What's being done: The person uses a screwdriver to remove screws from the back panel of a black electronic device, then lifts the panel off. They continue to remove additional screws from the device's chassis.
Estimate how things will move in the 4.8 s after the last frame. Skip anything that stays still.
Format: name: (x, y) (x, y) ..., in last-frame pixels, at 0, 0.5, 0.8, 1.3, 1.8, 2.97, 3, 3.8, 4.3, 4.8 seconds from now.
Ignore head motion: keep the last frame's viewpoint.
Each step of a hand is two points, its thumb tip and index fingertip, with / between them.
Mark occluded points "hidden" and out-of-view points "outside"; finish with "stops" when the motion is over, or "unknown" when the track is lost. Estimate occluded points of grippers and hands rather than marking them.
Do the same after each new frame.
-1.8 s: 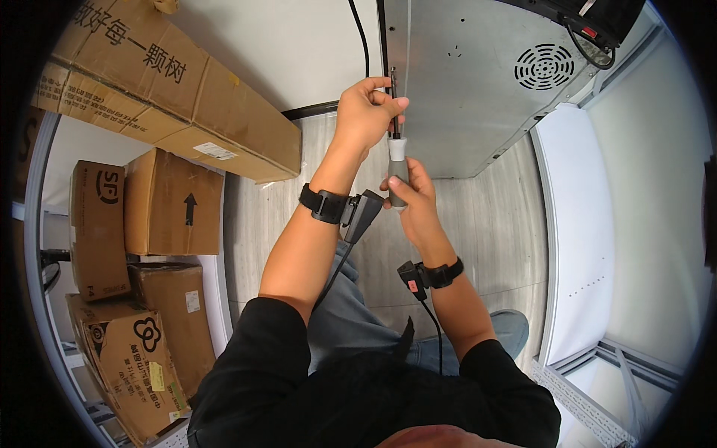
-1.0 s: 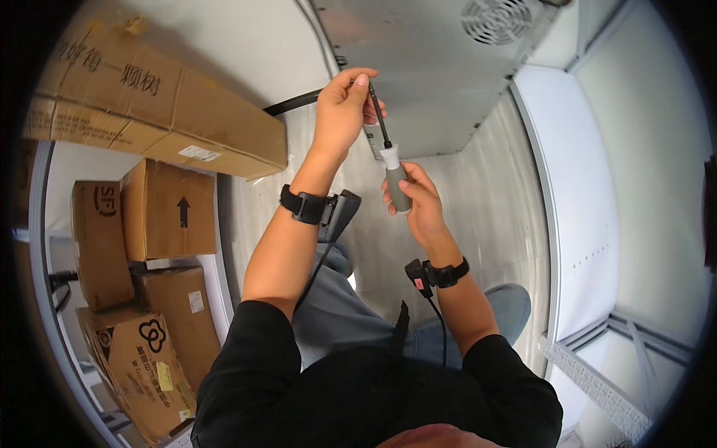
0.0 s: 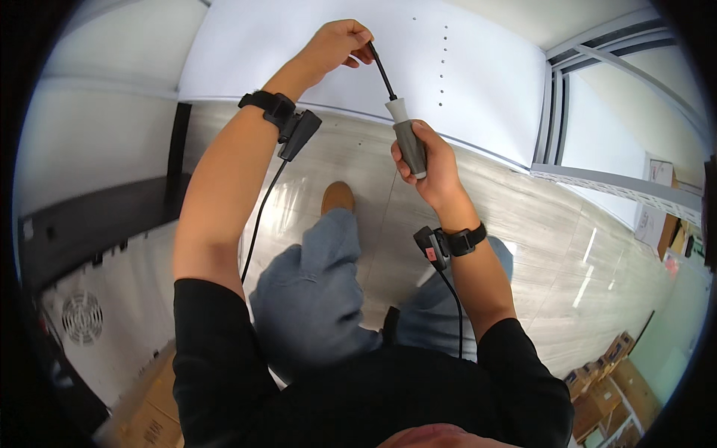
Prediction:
gray-handled screwdriver: (397, 110) (410, 102) (414, 114) (407, 120) (403, 134) (265, 288) (263, 288) (248, 299) stops
small dark screw: (369, 43) (393, 31) (397, 33) stops
left hand: (370, 33)/(372, 43) (391, 31)/(387, 32) (396, 35)/(395, 34) (398, 38)/(398, 35) (366, 58)/(365, 53) (214, 279)/(217, 265) (213, 279)/(216, 266) (203, 284)/(209, 276) (207, 279)/(214, 280) (206, 280)/(209, 272)
right hand: (419, 124)/(402, 130) (422, 114)/(410, 116) (425, 125)/(413, 126) (418, 131)/(408, 132) (415, 147)/(403, 149) (281, 291)/(280, 294) (279, 292)/(278, 295) (262, 301)/(262, 313) (264, 314)/(265, 298) (266, 315)/(262, 312)

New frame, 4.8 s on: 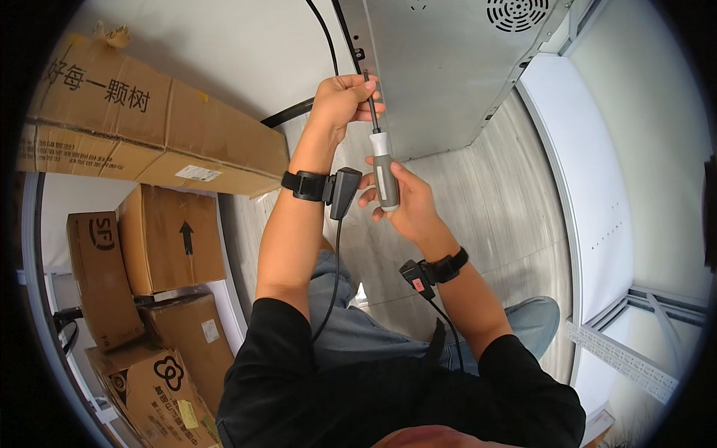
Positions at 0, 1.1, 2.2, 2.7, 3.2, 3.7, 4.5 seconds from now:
gray-handled screwdriver: (379, 143) (384, 144) (384, 145) (385, 148) (455, 190) (591, 249) (596, 243)
small dark screw: (365, 72) (371, 71) (373, 70) (377, 73) (458, 125) (618, 209) (611, 205)
left hand: (373, 79)/(376, 81) (377, 84)/(382, 81) (380, 84)/(385, 82) (373, 73)/(385, 83) (445, 113)/(450, 115) (611, 193)/(607, 195) (608, 203)/(606, 202)
right hand: (389, 167)/(372, 162) (392, 173)/(383, 164) (393, 176)/(383, 163) (378, 191)/(385, 169) (454, 215)/(449, 201) (591, 263)/(582, 259) (596, 251)/(589, 248)

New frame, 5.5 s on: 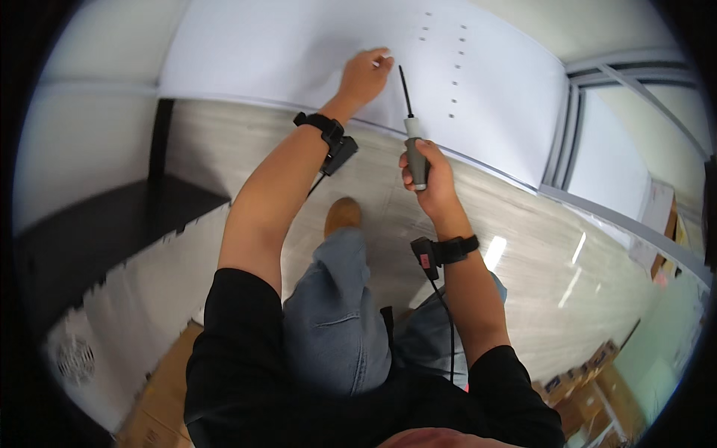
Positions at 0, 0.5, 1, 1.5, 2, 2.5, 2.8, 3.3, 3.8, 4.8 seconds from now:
gray-handled screwdriver: (412, 128) (193, 297) (209, 353) (203, 345) (202, 345) (203, 346) (206, 343) (205, 344) (207, 339) (206, 339)
left hand: (384, 58)/(384, 52) (117, 278)/(130, 258) (168, 344)/(169, 333) (166, 331)/(168, 321) (166, 331)/(169, 322) (167, 332)/(170, 323) (166, 331)/(172, 325) (170, 327)/(171, 320) stops
right hand: (417, 141)/(410, 147) (218, 314)/(213, 304) (221, 361)/(224, 359) (213, 355)/(214, 355) (211, 354)/(213, 354) (213, 354)/(213, 354) (219, 356)/(217, 340) (214, 355)/(214, 350) (221, 353)/(216, 335) (222, 341)/(219, 337)

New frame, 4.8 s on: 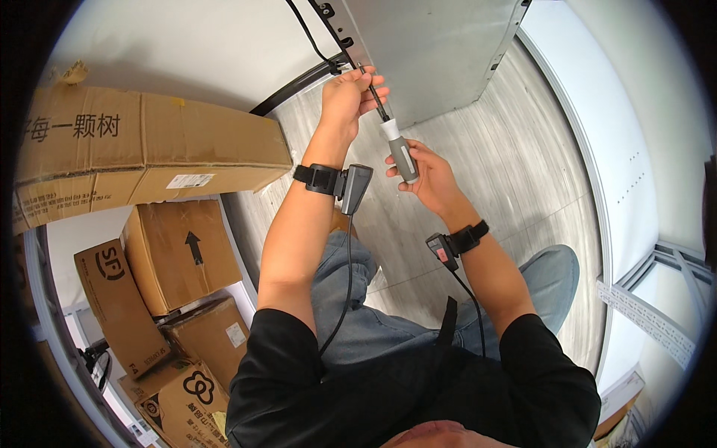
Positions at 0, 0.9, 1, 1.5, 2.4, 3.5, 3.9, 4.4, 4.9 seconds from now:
gray-handled screwdriver: (390, 129) (486, 160) (524, 164) (642, 189) (617, 188) (554, 97) (446, 118) (423, 132) (420, 127)
small dark screw: (361, 66) (449, 93) (488, 87) (647, 136) (624, 148) hidden hidden hidden hidden
left hand: (364, 72)/(373, 71) (455, 87)/(465, 88) (503, 85)/(510, 89) (655, 135)/(651, 139) (623, 148)/(622, 146) (533, 31)/(541, 44) (423, 68)/(432, 71) (407, 90)/(412, 89) (402, 87)/(408, 85)
right hand: (413, 149)/(397, 144) (507, 181)/(489, 177) (543, 184)/(527, 185) (640, 211)/(632, 204) (617, 201)/(611, 196) (569, 125)/(545, 123) (467, 134)/(453, 142) (435, 143)/(425, 150) (433, 138)/(422, 145)

